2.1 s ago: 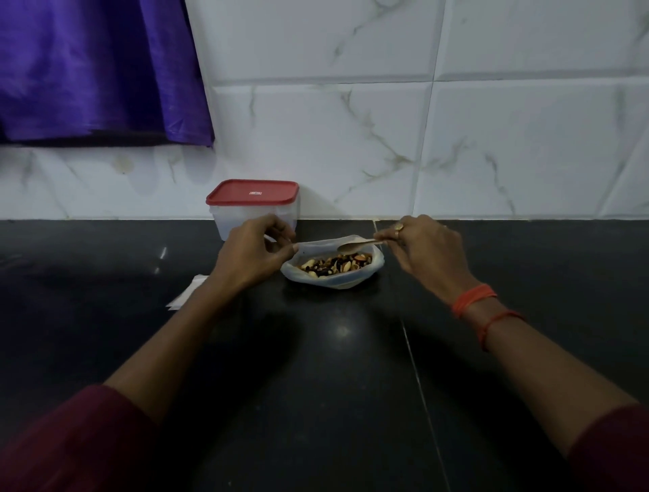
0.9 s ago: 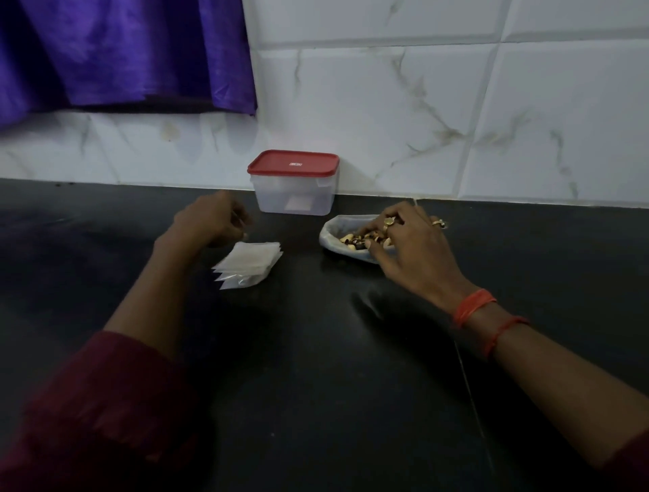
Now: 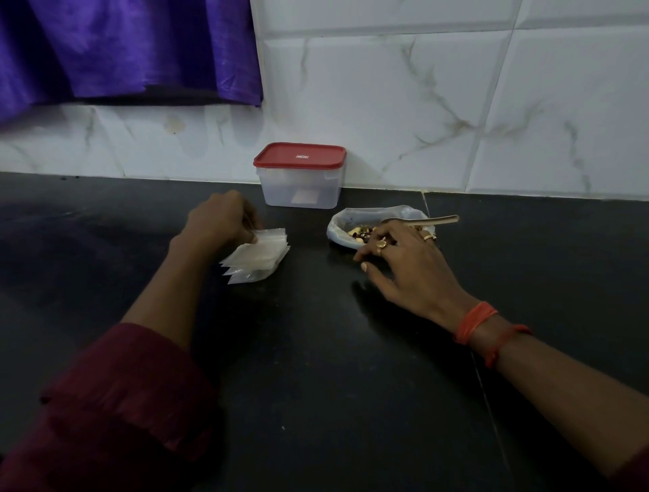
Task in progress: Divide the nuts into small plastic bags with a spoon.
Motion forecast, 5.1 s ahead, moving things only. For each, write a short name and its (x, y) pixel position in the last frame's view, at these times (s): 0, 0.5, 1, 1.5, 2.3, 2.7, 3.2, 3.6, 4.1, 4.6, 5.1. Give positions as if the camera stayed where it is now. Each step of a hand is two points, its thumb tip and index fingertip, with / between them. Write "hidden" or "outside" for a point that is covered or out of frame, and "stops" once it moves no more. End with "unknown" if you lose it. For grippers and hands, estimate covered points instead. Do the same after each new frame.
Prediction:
small clear zip bag: (258, 250) (308, 218) (388, 226) (388, 216) (383, 209) (385, 213) (389, 214) (399, 219) (397, 221) (391, 223) (397, 221)
left hand: (252, 241)/(256, 232) (295, 197)/(291, 191) (372, 214)/(368, 208) (370, 213)/(371, 214) (373, 218)/(359, 213) (375, 223)/(366, 219) (374, 227)/(370, 225) (380, 234)/(375, 226) (385, 235)/(368, 227) (341, 213)/(336, 199) (346, 219)/(343, 209)
right hand: (365, 265)/(358, 255) (367, 247)/(359, 237) (390, 211)/(386, 197) (376, 225)/(377, 205) (372, 232)/(371, 213) (380, 226)/(378, 219) (376, 232)/(385, 236) (379, 230)/(396, 236) (397, 235)/(389, 224) (395, 231)/(388, 217) (403, 234)/(392, 225)

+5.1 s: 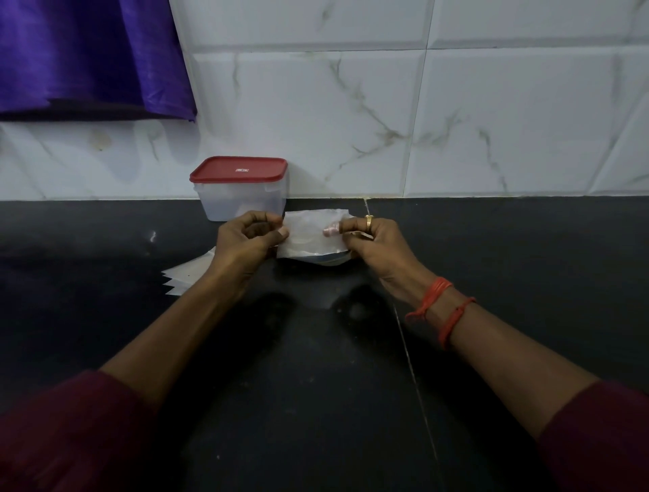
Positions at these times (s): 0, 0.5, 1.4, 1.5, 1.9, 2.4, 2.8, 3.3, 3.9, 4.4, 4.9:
small wooden spoon: (378, 225) (378, 225) (357, 231) (356, 230) (354, 233) (360, 230) (357, 214) (347, 208) (358, 226) (351, 228) (345, 228)
small clear zip bag: (313, 233) (304, 252) (305, 250) (305, 250) (298, 240) (303, 236) (311, 228) (300, 226) (282, 228) (281, 233) (282, 235)
left hand: (284, 232)/(280, 221) (321, 278)/(316, 221) (318, 264)/(322, 225) (319, 266)/(322, 230) (319, 257)/(305, 208) (323, 249)/(304, 212) (332, 237)/(313, 205) (321, 241)/(308, 200) (296, 222)/(288, 200) (298, 239)/(287, 203) (298, 243)/(288, 204)
right hand: (341, 242)/(327, 234) (322, 255)/(312, 244) (362, 225)/(360, 221) (362, 224)/(360, 221) (359, 225)/(358, 222) (374, 218)/(369, 220) (368, 206)/(365, 208) (351, 212)/(343, 197) (363, 223)/(354, 214) (360, 226)/(350, 219) (354, 224)/(340, 218)

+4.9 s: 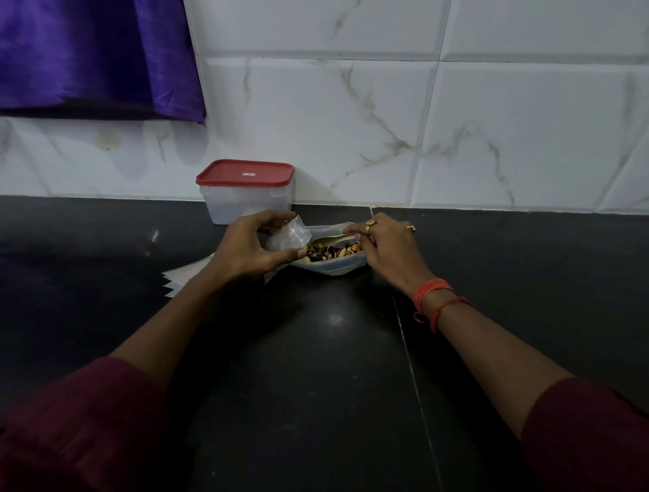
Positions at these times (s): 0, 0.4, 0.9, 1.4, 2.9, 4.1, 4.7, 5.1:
small wooden spoon: (351, 237) (352, 240) (354, 242) (357, 242) (338, 204) (356, 226) (360, 230) (359, 237)
left hand: (302, 251)/(294, 211) (305, 248)/(297, 211) (308, 252)/(301, 215) (307, 251)/(298, 213) (303, 233)/(287, 199) (296, 232)/(283, 196) (300, 242)/(291, 206) (300, 245)/(295, 211)
right hand: (360, 234)/(346, 227) (363, 235)/(351, 231) (361, 230)/(359, 243) (369, 228)/(368, 249) (354, 205)/(338, 194) (366, 222)/(354, 222) (374, 222)/(358, 223) (369, 227)/(351, 231)

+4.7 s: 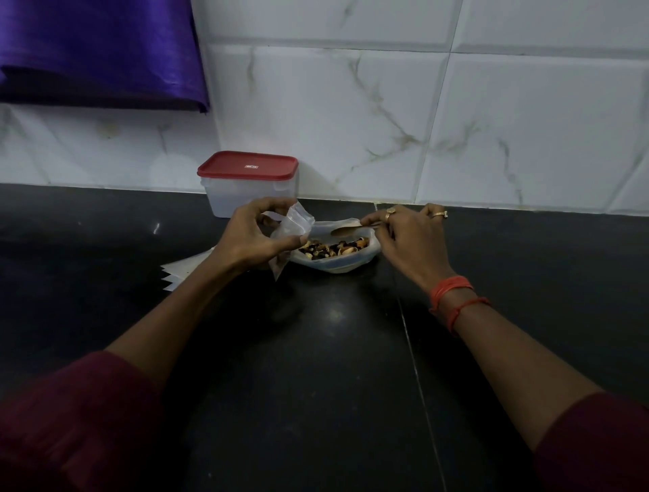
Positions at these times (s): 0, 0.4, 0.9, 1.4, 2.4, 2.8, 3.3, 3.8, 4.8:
small wooden spoon: (365, 225) (364, 233) (361, 238) (361, 239) (355, 236) (355, 237) (330, 215) (361, 207) (354, 231)
left hand: (303, 237)/(295, 199) (304, 239)/(298, 205) (311, 242)/(305, 210) (310, 242)/(304, 211) (311, 241)/(302, 210) (309, 242)/(298, 211) (306, 236)/(292, 204) (302, 232)/(281, 189) (299, 242)/(293, 208)
right hand: (380, 218)/(363, 219) (375, 223)/(356, 227) (367, 224)/(358, 237) (371, 223)/(362, 240) (366, 223)/(352, 229) (368, 224)/(357, 235) (337, 213)/(321, 208) (372, 205)/(356, 197) (368, 224)/(347, 225)

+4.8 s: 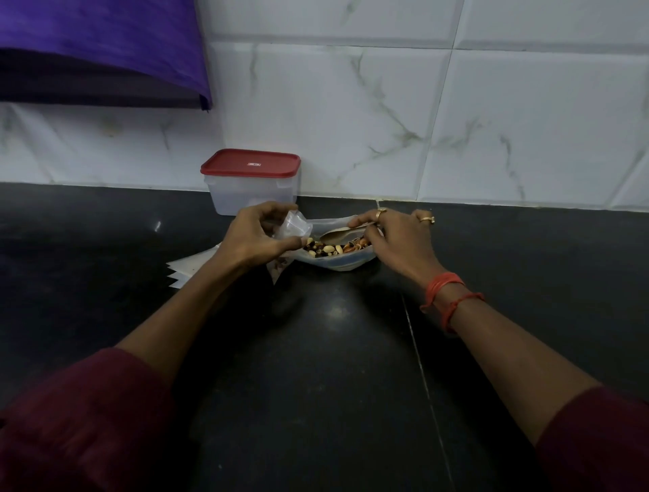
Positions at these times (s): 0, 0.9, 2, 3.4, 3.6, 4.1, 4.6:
small wooden spoon: (357, 228) (350, 238) (347, 241) (358, 212) (349, 241) hidden hidden
small clear zip bag: (287, 242) (289, 244) (289, 243) (290, 240) (294, 238) (306, 243) (327, 247)
left hand: (303, 239)/(296, 206) (305, 240)/(299, 206) (306, 238)/(297, 205) (302, 233)/(292, 197) (308, 231)/(298, 191) (320, 238)/(310, 196) (319, 226)/(318, 205)
right hand: (371, 221)/(350, 222) (354, 231)/(338, 232) (349, 229)/(336, 234) (366, 207)/(351, 202) (355, 231)/(345, 231) (328, 225)/(328, 227) (347, 232)/(347, 224)

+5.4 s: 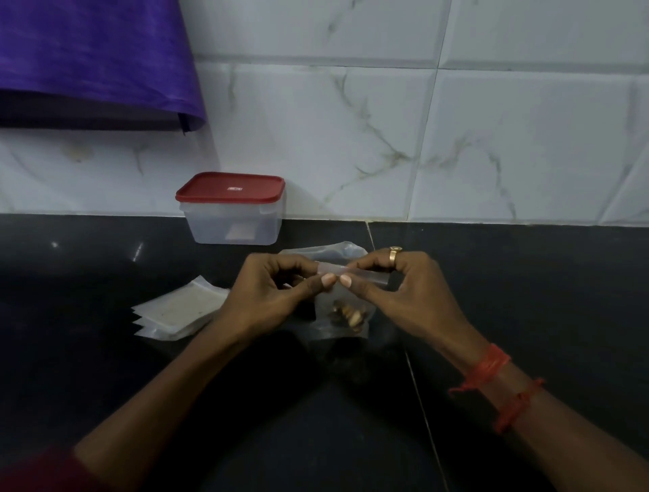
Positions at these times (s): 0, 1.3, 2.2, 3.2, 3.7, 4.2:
small clear zip bag: (343, 301) (340, 295) (308, 258) (307, 259) (381, 218) (424, 245)
left hand: (329, 281)/(331, 276) (323, 270)/(324, 271) (277, 239)/(286, 238) (321, 273)/(309, 251) (285, 243)/(261, 210) (291, 246)/(272, 218)
right hand: (344, 280)/(346, 266) (346, 274)/(346, 268) (322, 287)/(330, 270) (331, 283)/(333, 264) (402, 227)/(407, 226) (436, 242)/(442, 248)

